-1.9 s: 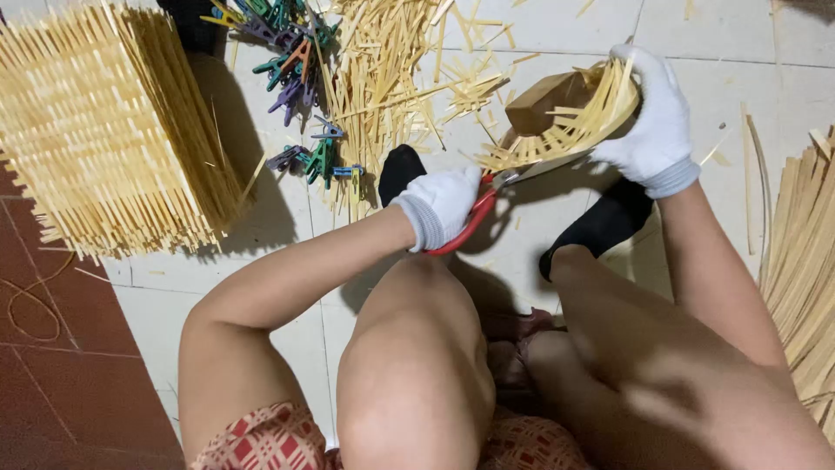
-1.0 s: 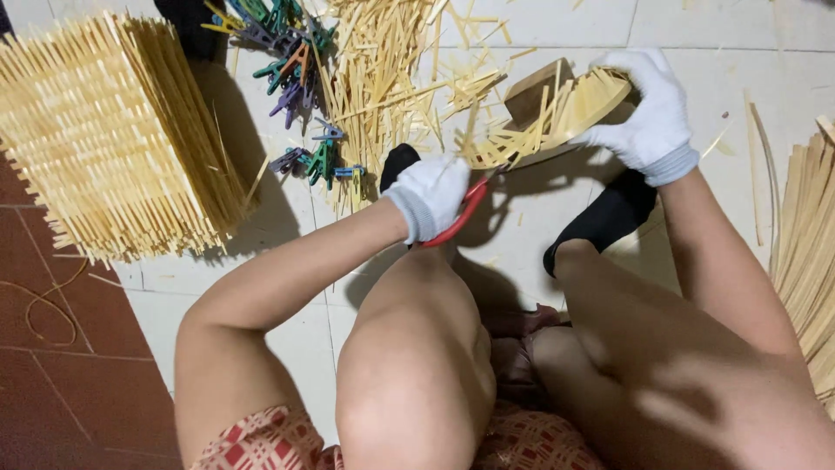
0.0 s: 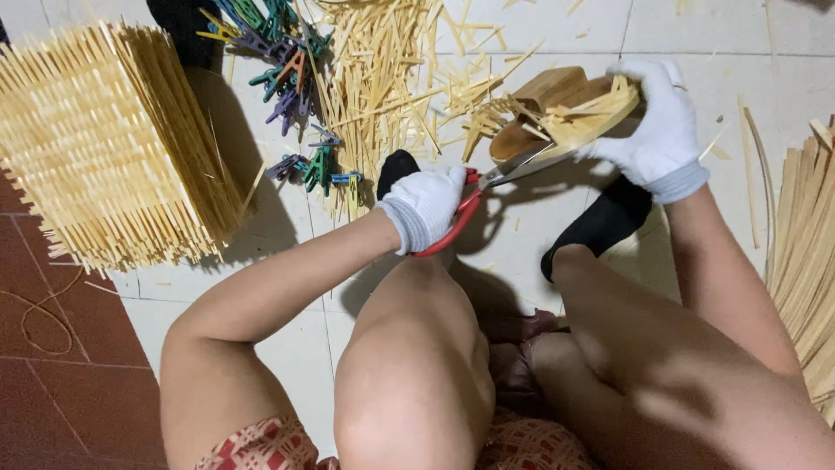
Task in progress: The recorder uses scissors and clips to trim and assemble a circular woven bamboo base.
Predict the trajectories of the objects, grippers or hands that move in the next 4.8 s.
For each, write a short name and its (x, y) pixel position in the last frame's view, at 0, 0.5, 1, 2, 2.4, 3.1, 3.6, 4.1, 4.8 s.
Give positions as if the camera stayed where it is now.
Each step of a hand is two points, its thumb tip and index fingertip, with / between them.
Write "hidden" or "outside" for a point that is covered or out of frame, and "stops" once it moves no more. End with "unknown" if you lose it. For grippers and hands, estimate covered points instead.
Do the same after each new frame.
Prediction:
red-handled scissors: (485, 181) (480, 188) (478, 191) (483, 185) (487, 184) (480, 187) (478, 185) (476, 188) (436, 175)
round wooden mold with block handle: (555, 111) (559, 109) (553, 112) (553, 114) (543, 119) (542, 117) (544, 115) (538, 121) (605, 101)
circular woven bamboo base: (582, 127) (577, 126) (578, 137) (576, 137) (570, 141) (568, 141) (569, 136) (565, 140) (628, 126)
left hand: (462, 204)/(453, 181) (453, 203)/(447, 192) (454, 205)/(441, 193) (456, 204)/(450, 195) (459, 205)/(459, 183) (454, 205)/(447, 194) (452, 205)/(444, 193) (453, 202)/(443, 190) (417, 198)/(405, 185)
right hand: (570, 152)/(616, 76) (585, 143)/(625, 59) (583, 155)/(594, 89) (560, 162)/(597, 88) (551, 157)/(589, 107) (534, 167)/(584, 101) (537, 160)/(584, 106) (539, 162)/(574, 119) (616, 124)/(661, 69)

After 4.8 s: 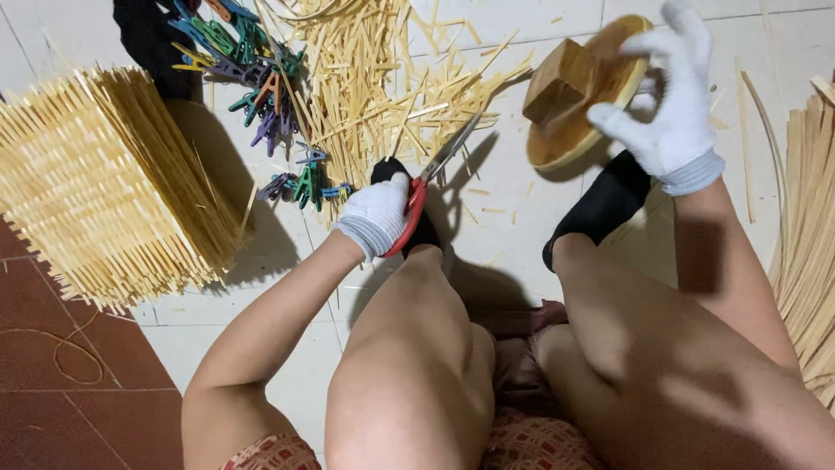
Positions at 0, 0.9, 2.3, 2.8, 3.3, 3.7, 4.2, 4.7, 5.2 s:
red-handled scissors: (427, 178) (423, 164) (362, 98) (369, 94) (367, 103) stops
round wooden mold with block handle: (581, 91) (560, 105) (585, 90) (555, 95) (521, 109) (510, 144) stops
circular woven bamboo base: (607, 115) (565, 128) (594, 57) (557, 102) (534, 77) (520, 143) (516, 144) (511, 148) (507, 154)
left hand: (408, 204)/(396, 191) (410, 195)/(397, 178) (361, 134)/(341, 117) (372, 136)/(342, 116) (489, 66)/(494, 65) (496, 91)/(499, 89) (504, 86)/(494, 103) (498, 86)/(495, 100) (520, 166)/(556, 153)
right hand: (595, 114)/(634, 53) (569, 136)/(609, 91) (641, 82)/(642, 58) (637, 71)/(633, 42) (579, 92)/(574, 70) (558, 90)/(554, 98) (553, 89)/(549, 101) (550, 92)/(544, 99) (535, 92)/(539, 89)

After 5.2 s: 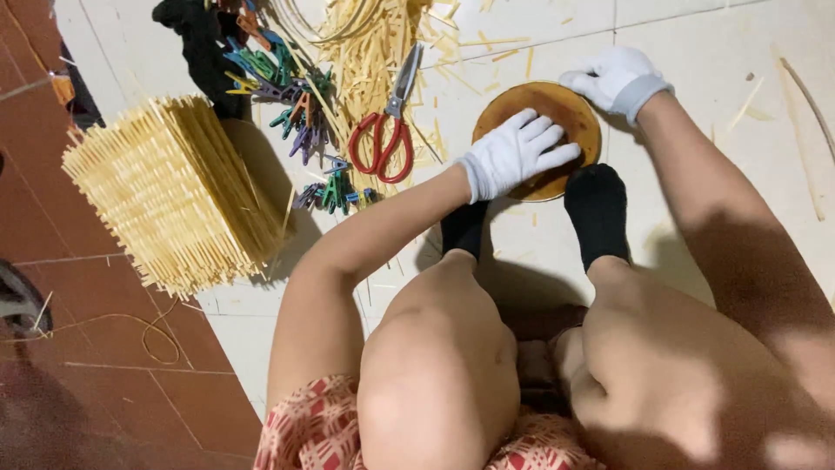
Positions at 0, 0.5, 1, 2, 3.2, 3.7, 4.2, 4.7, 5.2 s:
round wooden mold with block handle: (535, 138) (515, 112) (382, 109) (386, 103) stops
circular woven bamboo base: (538, 146) (551, 160) (536, 147) (537, 124) (531, 135) (529, 144) (537, 138) (535, 143) (524, 139)
left hand: (544, 157)/(578, 141) (521, 147)/(512, 87) (441, 112)/(436, 68) (497, 88)/(496, 79) (509, 81)/(504, 79) (518, 89)/(513, 88) (513, 86)/(512, 84) (513, 95)/(509, 93) (502, 88)/(502, 83)
right hand: (563, 81)/(569, 78) (569, 81)/(569, 76) (573, 92)/(569, 88) (600, 97)/(606, 92) (594, 131)/(593, 128) (558, 95)/(560, 91) (586, 130)/(593, 118) (541, 83)/(544, 94) (581, 122)/(591, 120)

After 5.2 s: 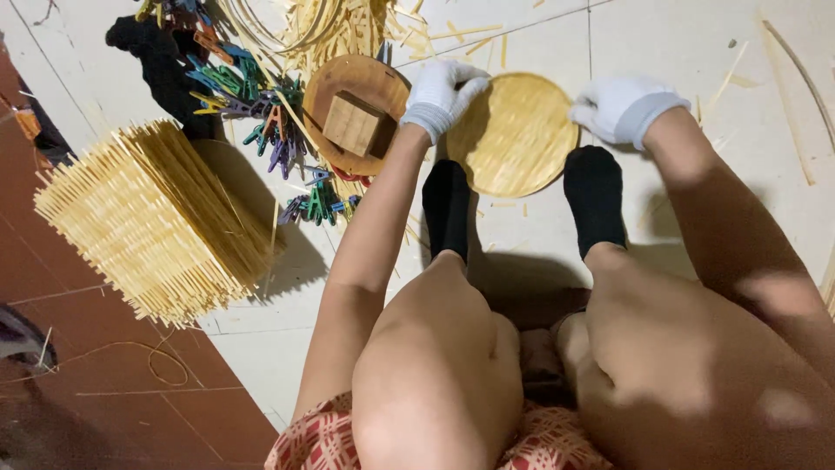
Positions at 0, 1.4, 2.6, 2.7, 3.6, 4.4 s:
circular woven bamboo base: (513, 134) (520, 115) (531, 132) (531, 134) (523, 133) (515, 132)
long thin bamboo strip: (809, 86) outside (672, 25) (670, 33) (556, 66) (539, 62)
left hand: (483, 84)/(483, 78) (463, 93)/(459, 77) (495, 107)/(485, 94) (492, 104)/(483, 98) (479, 108)/(476, 93) (275, 98)/(255, 78)
right hand: (571, 111)/(582, 106) (794, 73)/(798, 68) (562, 68)/(553, 67) (556, 68)/(550, 71) (542, 77)/(541, 75) (538, 75)/(539, 70)

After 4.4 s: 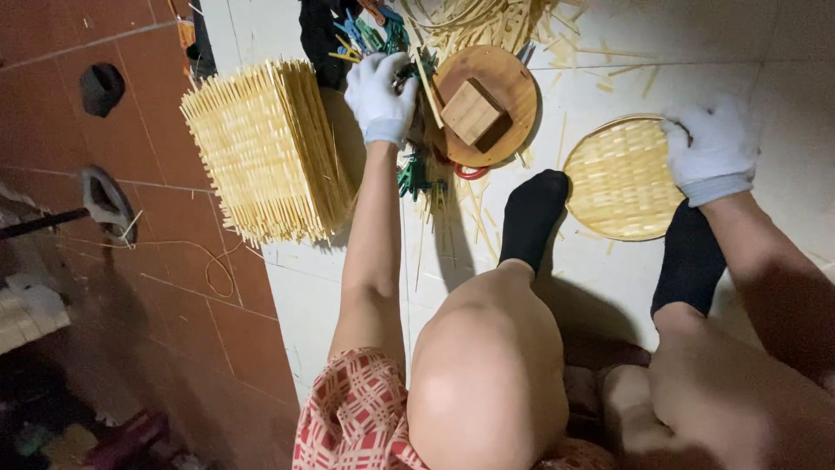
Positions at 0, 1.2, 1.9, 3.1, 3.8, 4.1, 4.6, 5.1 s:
circular woven bamboo base: (626, 178) (627, 182) (638, 188) (671, 145) (634, 175) (632, 174) (626, 174) (634, 180)
long thin bamboo strip: (691, 117) (702, 122) (751, 174) (760, 99) (719, 142) (707, 137) (698, 142) (668, 125)
teal plastic clip: hidden (402, 63) (659, 129) hidden (578, 220) (578, 220) (578, 220) (625, 248)
left hand: (412, 81)/(403, 57) (389, 71)/(389, 61) (621, 134)/(625, 122) (606, 125)/(603, 105) (581, 175)/(575, 136) (582, 129)/(580, 127) (609, 125)/(619, 104) (577, 155)/(574, 144)
right hand: (672, 130)/(674, 125) (678, 142)/(674, 137) (670, 141)/(671, 140) (767, 103)/(764, 98) (655, 128)/(648, 117) (653, 123)/(655, 116) (652, 118)/(656, 109) (703, 120)/(700, 128)

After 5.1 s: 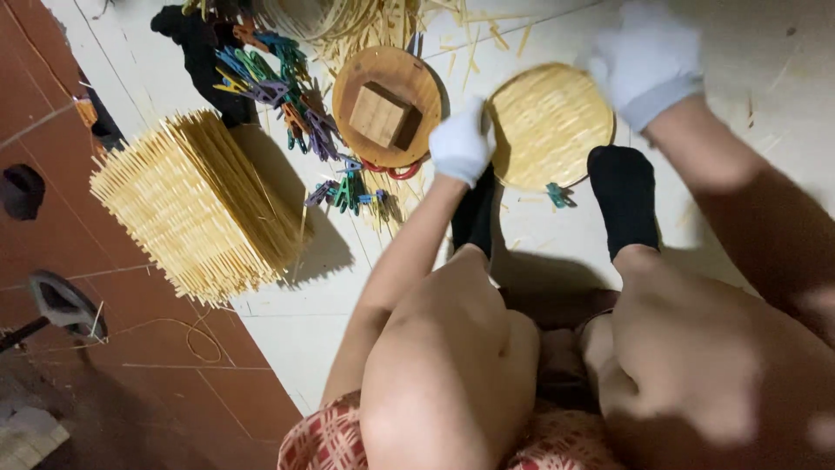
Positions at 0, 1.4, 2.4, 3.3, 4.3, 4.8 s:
circular woven bamboo base: (549, 127) (542, 126) (544, 125) (541, 121) (538, 138) (531, 139)
long thin bamboo strip: (561, 64) (553, 63) (542, 65) (559, 56) (524, 82) (521, 83)
left hand: (489, 118)/(483, 108) (522, 75)/(541, 60) (482, 120)/(504, 67) (521, 70)/(539, 53) (492, 112)/(488, 101) (488, 115)/(489, 100)
right hand: (589, 51)/(591, 59) (575, 87)/(577, 67) (561, 80)/(571, 70) (570, 98)/(617, 48) (545, 83)/(554, 78) (552, 88)/(554, 86)

